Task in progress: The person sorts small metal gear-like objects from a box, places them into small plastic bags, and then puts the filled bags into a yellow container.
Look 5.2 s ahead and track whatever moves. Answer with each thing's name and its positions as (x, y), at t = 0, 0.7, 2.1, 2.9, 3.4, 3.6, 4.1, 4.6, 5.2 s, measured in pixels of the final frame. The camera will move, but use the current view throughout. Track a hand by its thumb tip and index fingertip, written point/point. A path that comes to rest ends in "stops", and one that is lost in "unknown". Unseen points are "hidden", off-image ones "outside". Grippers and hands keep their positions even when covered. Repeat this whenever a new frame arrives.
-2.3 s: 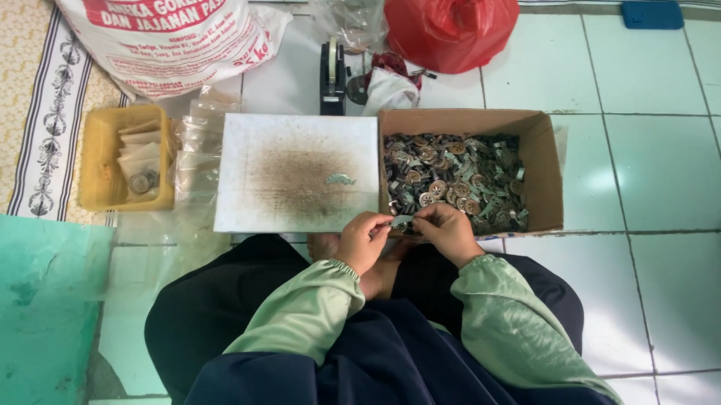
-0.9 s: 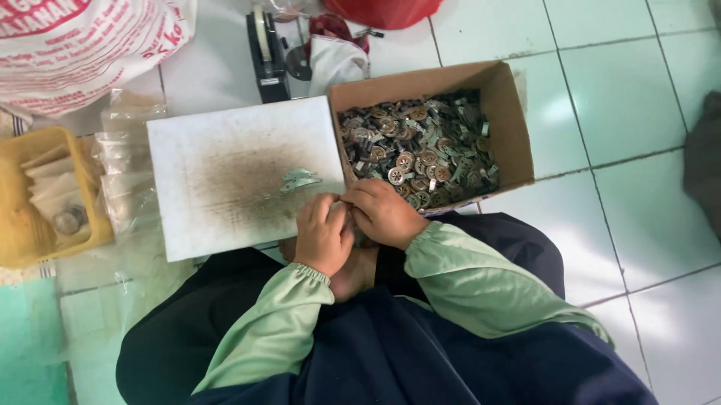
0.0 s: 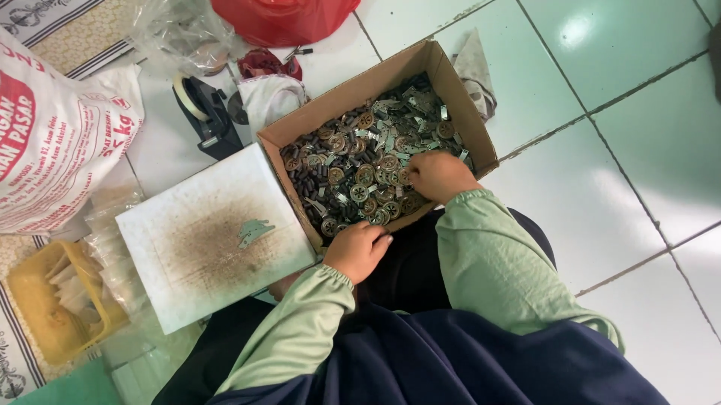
flat silver metal lever plate: hidden hidden hidden hidden hidden hidden hidden (379, 172) (331, 245)
left hand: (388, 239)/(384, 235) (384, 219)/(378, 206) (243, 259)/(236, 250) (266, 264)/(260, 245) (370, 235)/(370, 220) (384, 217)/(384, 207) (394, 220)/(394, 191) (386, 211)/(384, 194) (329, 240)/(329, 231)
right hand: (412, 171)/(412, 170) (424, 169)/(431, 174) (279, 239)/(272, 235) (280, 251)/(273, 245) (399, 199)/(396, 190) (438, 151)/(432, 138) (388, 149)/(396, 137) (389, 171)/(385, 170) (354, 243)/(351, 228)

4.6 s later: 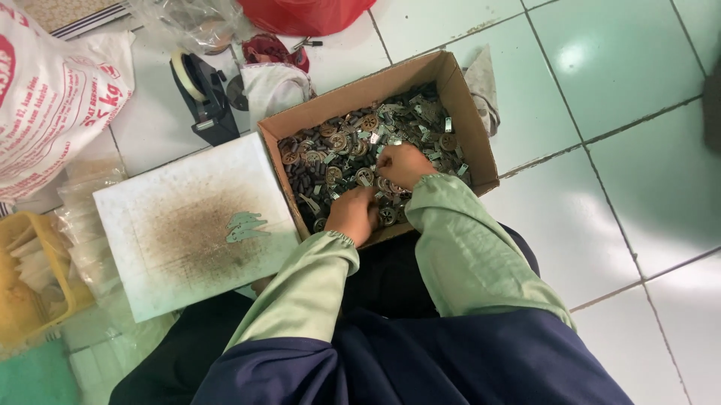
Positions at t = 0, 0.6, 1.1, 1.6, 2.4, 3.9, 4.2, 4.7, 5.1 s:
flat silver metal lever plate: (375, 170) (318, 237) (249, 242) (233, 244) (228, 249) stops
left hand: (376, 210)/(376, 192) (316, 231)/(318, 222) (254, 241)/(252, 235) (248, 246)/(248, 238) (342, 264)/(337, 236) (368, 218)/(368, 206) (366, 214)/(364, 201) (362, 208)/(370, 190) (354, 225)/(358, 218)
right hand: (384, 171)/(380, 169) (341, 237)/(340, 222) (284, 236)/(281, 229) (271, 230)/(265, 224) (362, 249)/(369, 238) (408, 162)/(415, 150) (399, 162)/(411, 151) (403, 169)/(405, 165) (365, 223)/(358, 218)

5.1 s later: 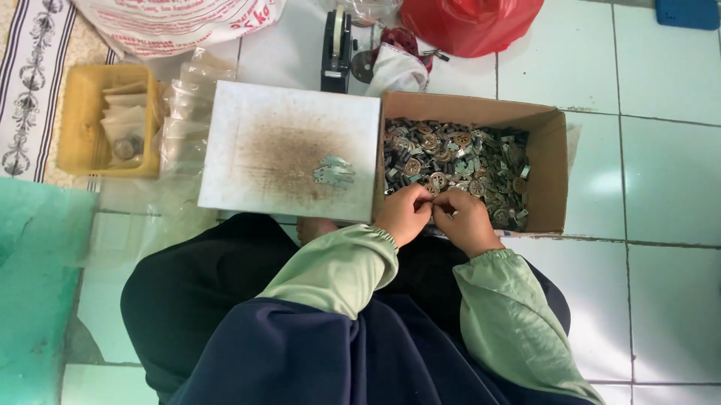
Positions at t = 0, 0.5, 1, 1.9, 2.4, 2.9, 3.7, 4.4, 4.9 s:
flat silver metal lever plate: (433, 201) (335, 224) (300, 178) (311, 175) stops
left hand: (427, 204)/(430, 200) (338, 224)/(342, 217) (315, 197)/(318, 181) (328, 211)/(336, 198) (425, 216)/(429, 211) (422, 219)/(418, 215) (417, 213)/(419, 204) (415, 211)/(417, 203) (421, 212)/(430, 194)
right hand: (436, 207)/(432, 200) (355, 235)/(355, 219) (333, 183)/(329, 174) (437, 191)/(433, 179) (491, 199)/(491, 190) (479, 189)/(487, 175) (479, 164)/(485, 148) (494, 188)/(486, 179) (471, 170)/(471, 161)

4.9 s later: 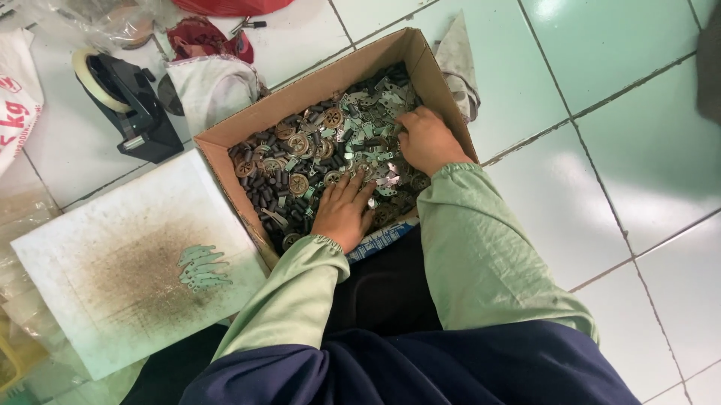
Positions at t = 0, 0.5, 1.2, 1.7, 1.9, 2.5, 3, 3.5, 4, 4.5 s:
flat silver metal lever plate: hidden hidden hidden hidden hidden (377, 197) (294, 291) (216, 255) (222, 254) (249, 267)
left hand: (371, 211)/(372, 183) (367, 210)/(370, 181) (366, 213)/(368, 185) (369, 226)/(370, 213) (371, 232)/(371, 217) (364, 235)/(357, 205) (295, 299)/(289, 285) (234, 269)/(224, 253) (241, 267)/(234, 253) (334, 284)/(331, 267)
right hand: (402, 134)/(399, 119) (384, 124)/(384, 85) (389, 142)/(381, 119) (401, 150)/(387, 140) (390, 173)/(383, 154) (385, 196)/(380, 193) (312, 279)/(300, 276) (238, 250)/(230, 244) (239, 253)/(229, 250) (368, 222)/(357, 207)

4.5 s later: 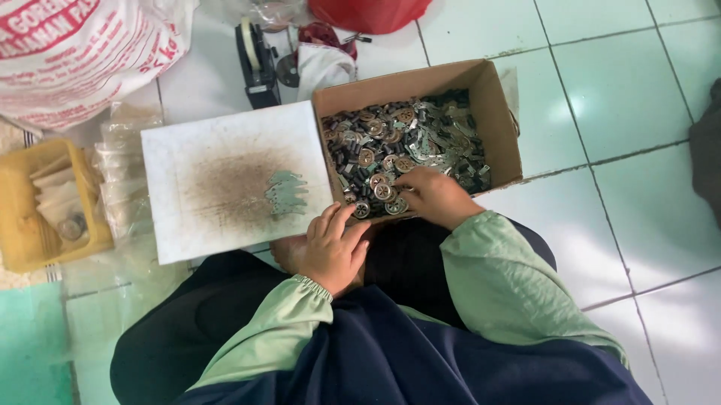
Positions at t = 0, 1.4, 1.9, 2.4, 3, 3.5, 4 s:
flat silver metal lever plate: hidden (438, 183) (381, 190) (270, 170) (271, 169) (275, 180) (275, 180)
left hand: (367, 239)/(368, 223) (422, 197)/(422, 182) (372, 201)/(375, 189) (263, 191)/(257, 173) (275, 193)/(267, 171) (360, 237)/(361, 215) (395, 220)/(396, 210)
right hand: (406, 195)/(399, 181) (448, 181)/(444, 181) (399, 192)/(393, 183) (294, 168)/(289, 163) (294, 169)/(287, 161) (387, 200)/(381, 193) (409, 201)/(404, 195)

